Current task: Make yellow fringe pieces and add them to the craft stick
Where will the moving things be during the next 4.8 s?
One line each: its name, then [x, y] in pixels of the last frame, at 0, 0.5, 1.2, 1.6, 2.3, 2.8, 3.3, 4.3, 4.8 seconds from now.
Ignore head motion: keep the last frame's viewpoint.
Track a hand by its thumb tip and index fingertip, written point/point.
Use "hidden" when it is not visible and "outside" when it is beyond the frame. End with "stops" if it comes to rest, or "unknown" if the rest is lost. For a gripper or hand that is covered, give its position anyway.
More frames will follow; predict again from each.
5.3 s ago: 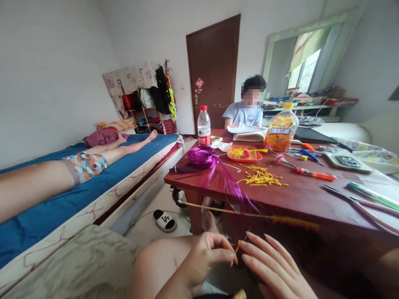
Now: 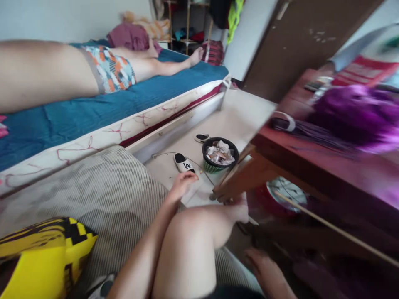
left hand: [199, 177]/[198, 179] outside unknown
right hand: [252, 260]/[250, 257] outside outside unknown

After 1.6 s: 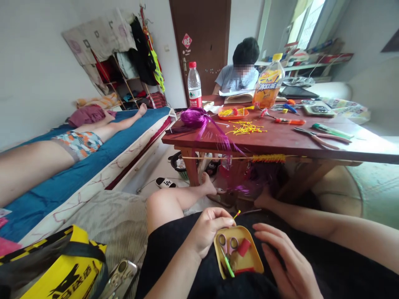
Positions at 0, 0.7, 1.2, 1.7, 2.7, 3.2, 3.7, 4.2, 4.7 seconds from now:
yellow fringe piece on thin wire: [237, 214] [242, 230] [240, 230] [238, 230] hidden hidden hidden hidden [242, 211]
left hand: [234, 222]/[234, 225] [236, 243]/[240, 243] [239, 252]/[243, 252] [237, 238]/[240, 248] [242, 238]/[244, 244] [240, 227]/[238, 229] [242, 229]/[242, 238] [240, 233]/[243, 238] [239, 219]/[235, 223]
right hand: [267, 248]/[255, 237] [261, 263]/[238, 247] [262, 264]/[242, 259] [240, 226]/[237, 234] [231, 215]/[234, 221] [253, 240]/[241, 240] [241, 218]/[240, 227] [234, 213]/[240, 221] [251, 231]/[238, 229]

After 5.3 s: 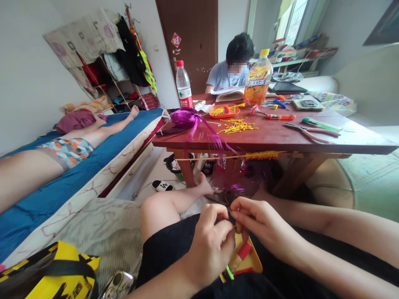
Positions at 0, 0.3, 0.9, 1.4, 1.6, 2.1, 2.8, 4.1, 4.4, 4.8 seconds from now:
yellow fringe piece on thin wire: hidden hidden hidden hidden [233, 227] [235, 230] [238, 234] [234, 231] [242, 244] [235, 239]
left hand: [229, 228]/[236, 237] [234, 239]/[239, 243] [235, 228]/[235, 238] [236, 231]/[236, 240] [236, 231]/[231, 236] [232, 238]/[237, 245] [232, 242]/[239, 246] [238, 239]/[233, 241] [233, 247]/[241, 254] [232, 239]/[238, 248]
right hand: [229, 215]/[234, 223] [227, 213]/[233, 221] [237, 223]/[231, 231] [241, 236]/[231, 238] [249, 249]/[231, 244] [227, 213]/[233, 223] [226, 215]/[232, 227] [254, 254]/[234, 251] [228, 224]/[235, 235] [238, 239]/[235, 234]

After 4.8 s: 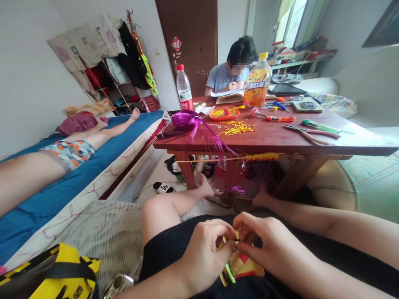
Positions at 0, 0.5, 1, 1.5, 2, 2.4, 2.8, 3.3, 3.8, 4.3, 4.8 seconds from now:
yellow fringe piece on thin wire: [236, 242] [234, 240] [232, 239] [229, 238] [231, 239] [230, 240] [228, 240] [229, 239] stops
left hand: [233, 242]/[239, 251] [226, 238]/[232, 241] [226, 232]/[230, 235] [227, 240]/[230, 239] [227, 240]/[230, 249] [227, 243]/[230, 248] [224, 242]/[226, 249] [223, 245]/[227, 250] [230, 235]/[230, 240] [233, 243]/[233, 244] [238, 240]/[232, 237]
right hand: [239, 242]/[235, 237] [235, 231]/[231, 240] [236, 229]/[228, 234] [230, 237]/[235, 248] [229, 239]/[233, 251] [230, 241]/[233, 251] [234, 241]/[231, 251] [237, 244]/[228, 251] [238, 239]/[233, 248] [244, 238]/[232, 244] [242, 244]/[230, 249]

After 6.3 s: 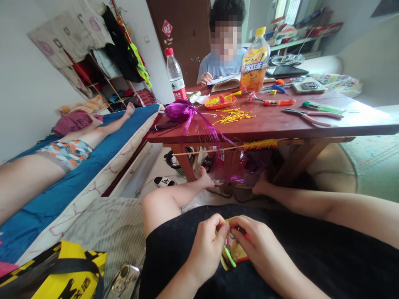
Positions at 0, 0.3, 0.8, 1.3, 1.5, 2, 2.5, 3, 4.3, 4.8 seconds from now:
yellow fringe piece on thin wire: [227, 222] [227, 221] [227, 221] [231, 226] [234, 224] [238, 226] [242, 228] [241, 231] [234, 241] [233, 233]
left hand: [231, 223]/[226, 238] [231, 223]/[227, 238] [231, 223]/[226, 238] [220, 228]/[224, 233] [229, 240]/[234, 248] unknown
right hand: [233, 229]/[230, 237] [233, 228]/[229, 235] [231, 226]/[232, 239] [230, 223]/[236, 242] [232, 225]/[236, 242] [245, 221]/[237, 222] [242, 226]/[241, 239] [243, 230]/[241, 239] [235, 245]/[237, 262] [249, 237]/[236, 237]

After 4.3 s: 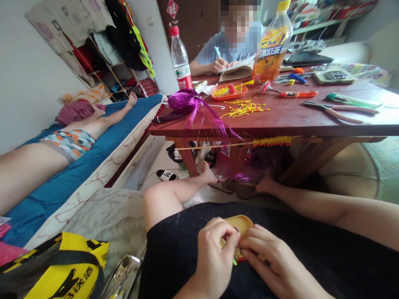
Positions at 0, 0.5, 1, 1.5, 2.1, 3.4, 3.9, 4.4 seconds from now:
yellow fringe piece on thin wire: [238, 244] [238, 236] [239, 242] [244, 244] [242, 245] [245, 244] stops
left hand: [234, 227]/[236, 241] [237, 246]/[239, 250] [240, 239]/[235, 249] [243, 238]/[239, 259] [245, 241]/[235, 254] [245, 238]/[237, 258] [247, 237]/[243, 256] [249, 241]/[244, 255]
right hand: [240, 249]/[240, 267] [255, 243]/[240, 240] [249, 243]/[241, 243] [247, 242]/[248, 254] [256, 252]/[241, 254] [248, 247]/[252, 262] [249, 245]/[251, 255] [250, 249]/[250, 259]

